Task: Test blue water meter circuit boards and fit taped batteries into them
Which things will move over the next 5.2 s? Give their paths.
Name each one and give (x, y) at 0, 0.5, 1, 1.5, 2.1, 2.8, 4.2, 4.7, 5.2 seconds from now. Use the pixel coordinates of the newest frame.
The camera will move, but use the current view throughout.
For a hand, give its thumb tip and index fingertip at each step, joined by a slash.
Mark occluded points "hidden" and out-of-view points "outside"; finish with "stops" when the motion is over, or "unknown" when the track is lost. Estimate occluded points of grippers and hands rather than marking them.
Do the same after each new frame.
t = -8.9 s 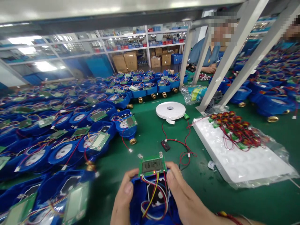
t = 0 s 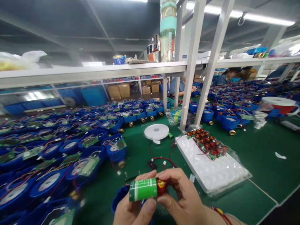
green battery with red wires: (146, 189) (118, 148) (113, 145) (114, 145) (123, 145) (130, 153) (131, 149) (133, 149) (132, 152)
white tape roll: (157, 131) (157, 131) (156, 131) (152, 128) (138, 139) (137, 140) (136, 146) (136, 145) (142, 131)
left hand: (155, 196)/(153, 177) (120, 148)/(120, 141) (112, 145)/(118, 145) (117, 146)/(120, 146) (122, 154)/(119, 146) (126, 161)/(127, 150) (131, 150)/(130, 153) (131, 151)/(131, 154) (130, 151)/(127, 157)
right hand: (159, 199)/(161, 179) (161, 169)/(157, 163) (160, 143)/(154, 130) (151, 139)/(152, 126) (135, 163)/(140, 135) (134, 163)/(139, 136) (140, 149)/(142, 149) (137, 153)/(138, 142) (140, 152)/(138, 134)

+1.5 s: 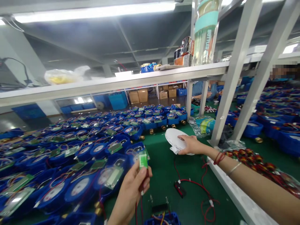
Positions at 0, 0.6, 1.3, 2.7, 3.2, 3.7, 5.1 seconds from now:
blue water meter with circuit board: (162, 220) (162, 220) (162, 220) (162, 220) (162, 220) (162, 220) outside
green battery with red wires: (143, 162) (156, 168) (167, 182) (161, 169) (162, 168) (160, 171) outside
white tape roll: (179, 140) (169, 159) (169, 163) (165, 166) (164, 162) (171, 145) (182, 154)
left hand: (146, 165)/(149, 165) (155, 180)/(153, 169) (163, 194)/(162, 177) (161, 172)/(159, 173) (161, 172)/(159, 175) (159, 172)/(155, 177) outside
right hand: (179, 155)/(178, 137) (171, 195)/(171, 151) (170, 196)/(170, 154) (170, 169)/(172, 170) (166, 173)/(164, 157) (169, 172)/(165, 149) outside

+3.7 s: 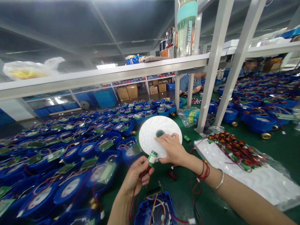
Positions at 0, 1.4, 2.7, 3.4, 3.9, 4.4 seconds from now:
blue water meter with circuit board: (156, 212) outside outside stops
green battery with red wires: (151, 160) (134, 213) (145, 214) (145, 217) (144, 218) (141, 220)
white tape roll: (160, 136) (172, 143) stops
left hand: (150, 160)/(146, 166) outside/(125, 210) (142, 219)/(145, 216) (141, 224)/(145, 219) outside/(144, 216) outside/(124, 213)
right hand: (159, 160)/(155, 139) outside (159, 223)/(164, 224) (159, 224)/outside (158, 223)/outside (159, 223)/outside

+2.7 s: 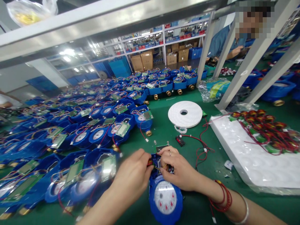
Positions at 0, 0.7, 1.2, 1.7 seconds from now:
left hand: (149, 164)/(152, 163) (148, 167)/(152, 165) (146, 167)/(151, 163) (135, 165)/(135, 157)

